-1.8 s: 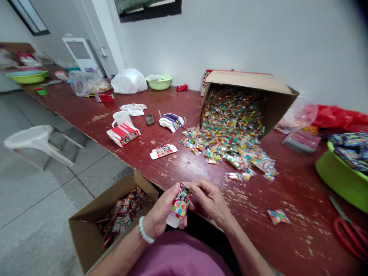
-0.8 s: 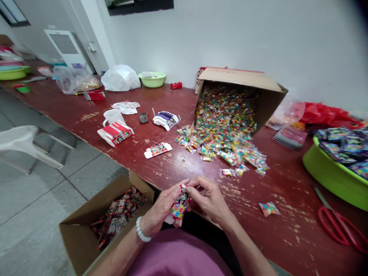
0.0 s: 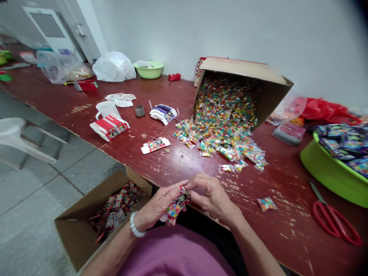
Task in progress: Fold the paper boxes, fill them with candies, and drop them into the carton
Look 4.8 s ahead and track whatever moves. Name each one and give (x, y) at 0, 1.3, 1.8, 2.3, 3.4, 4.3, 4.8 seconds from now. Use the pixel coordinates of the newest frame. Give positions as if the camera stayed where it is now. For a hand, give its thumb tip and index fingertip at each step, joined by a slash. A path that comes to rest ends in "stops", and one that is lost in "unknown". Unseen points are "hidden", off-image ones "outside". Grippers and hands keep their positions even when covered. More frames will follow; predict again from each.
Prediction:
colorful printed paper candy box: (177, 205) (168, 180) (176, 208) (182, 210) (169, 206) (172, 205) (173, 204)
small clear packet of colorful candies: (227, 168) (189, 191) (187, 196) (192, 202) hidden hidden hidden
left hand: (181, 187)/(187, 180) (168, 175)/(164, 171) (179, 215)/(184, 203) (191, 218)/(192, 204) (173, 182)/(183, 180) (172, 178)/(185, 178) (175, 180)/(186, 179)
right hand: (189, 191)/(186, 195) (188, 183)/(189, 187) (191, 189)/(191, 186) (194, 192)/(190, 189) (179, 193)/(176, 189) (177, 194)/(175, 190) (180, 190)/(178, 195)

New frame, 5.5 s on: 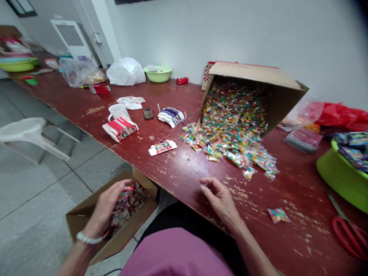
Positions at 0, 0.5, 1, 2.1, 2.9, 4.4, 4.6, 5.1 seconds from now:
colorful printed paper candy box: (163, 146) (165, 146) (164, 146) (190, 199) (194, 201) (185, 208) (191, 207) (172, 218)
left hand: (125, 184)/(130, 183) (164, 151)/(160, 144) (164, 151)/(159, 144) (200, 214)/(202, 215) (195, 195)/(193, 182) (187, 183)/(198, 184) (195, 185)/(199, 183) (173, 220)/(176, 205)
right hand: (202, 186)/(200, 183) (203, 187)/(201, 187) (203, 187)/(200, 187) (198, 194)/(189, 184) (201, 186)/(199, 186) (193, 197)/(190, 203) (197, 191)/(194, 192) (245, 167)/(247, 167)

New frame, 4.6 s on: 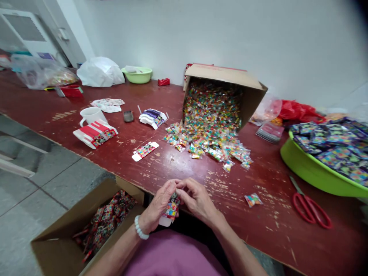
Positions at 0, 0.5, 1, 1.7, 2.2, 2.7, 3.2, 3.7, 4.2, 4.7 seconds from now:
colorful printed paper candy box: (171, 206) (154, 222) (163, 209) (170, 203) (165, 206) (165, 206) (164, 209) (167, 206) (166, 209) (160, 208)
small clear packet of colorful candies: (228, 166) (226, 168) (195, 178) hidden hidden hidden hidden hidden hidden hidden
left hand: (177, 184)/(182, 182) (157, 223)/(161, 207) (170, 207)/(168, 201) (171, 184)/(180, 191) (169, 186)/(174, 189) (162, 181)/(176, 181) (165, 182)/(178, 182) (171, 185)/(179, 185) (168, 182)/(182, 191) (161, 184)/(168, 189)
right hand: (180, 190)/(177, 191) (224, 162)/(226, 162) (199, 173)/(202, 175) (190, 184)/(187, 184) (178, 196)/(180, 186) (172, 192)/(173, 185) (168, 197)/(169, 196) (172, 194)/(171, 196) (171, 195)/(171, 199) (161, 206)/(159, 195)

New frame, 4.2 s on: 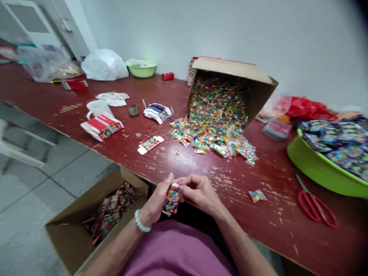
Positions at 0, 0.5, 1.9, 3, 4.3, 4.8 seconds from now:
colorful printed paper candy box: (151, 143) (151, 143) (148, 145) (166, 172) (172, 185) (177, 185)
colorful printed paper candy box: hidden hidden hidden (180, 160) (172, 163) (172, 163)
left hand: (173, 174)/(187, 183) (167, 176)/(173, 182) (150, 143)/(145, 144) (163, 170)/(161, 178) (183, 194)/(179, 178) (180, 186)/(173, 166)
right hand: (177, 187)/(177, 190) (166, 196)/(164, 186) (164, 183)/(163, 171) (181, 162)/(185, 153) (181, 178)/(178, 178) (183, 177)/(185, 169)

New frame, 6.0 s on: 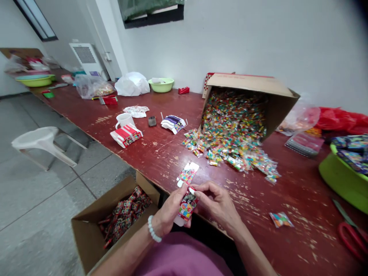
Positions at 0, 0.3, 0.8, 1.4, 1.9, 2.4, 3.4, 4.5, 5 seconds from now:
colorful printed paper candy box: (186, 205) (189, 204) (186, 205) (185, 202) (179, 204) (159, 230) (171, 203) (173, 211) (174, 209)
left hand: (188, 184)/(200, 196) (190, 185)/(201, 192) (189, 188)/(198, 185) (191, 186)/(197, 183) (185, 187)/(188, 180) (159, 234)/(166, 219) (177, 198)/(180, 196) (173, 187)/(186, 186) (174, 185)/(188, 189)
right hand: (197, 191)/(194, 193) (196, 188)/(194, 189) (194, 190)/(194, 194) (195, 192)/(191, 192) (190, 186)/(183, 184) (210, 158)/(209, 160) (188, 186)/(186, 187) (184, 197)/(181, 199) (177, 196)/(180, 199)

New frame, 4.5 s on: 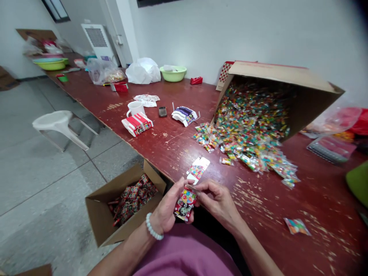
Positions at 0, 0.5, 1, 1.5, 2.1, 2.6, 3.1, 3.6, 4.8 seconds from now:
colorful printed paper candy box: (185, 204) (186, 203) (183, 203) (174, 198) hidden hidden hidden hidden hidden
colorful printed paper candy box: (197, 169) (197, 169) (197, 169) (197, 169) (199, 172) (191, 194) (187, 197) (189, 191) (189, 202)
left hand: (186, 180)/(198, 181) (186, 178)/(199, 183) (188, 183)/(195, 187) (176, 179)/(185, 180) (150, 174)/(151, 168) (188, 191)/(195, 196) (197, 205)/(200, 209) (203, 194)/(202, 194) (192, 186)/(190, 178)
right hand: (196, 192)/(193, 193) (190, 190)/(192, 193) (189, 199)/(185, 193) (172, 208)/(171, 183) (197, 172)/(206, 162) (192, 184)/(195, 170) (197, 179)/(200, 169) unknown

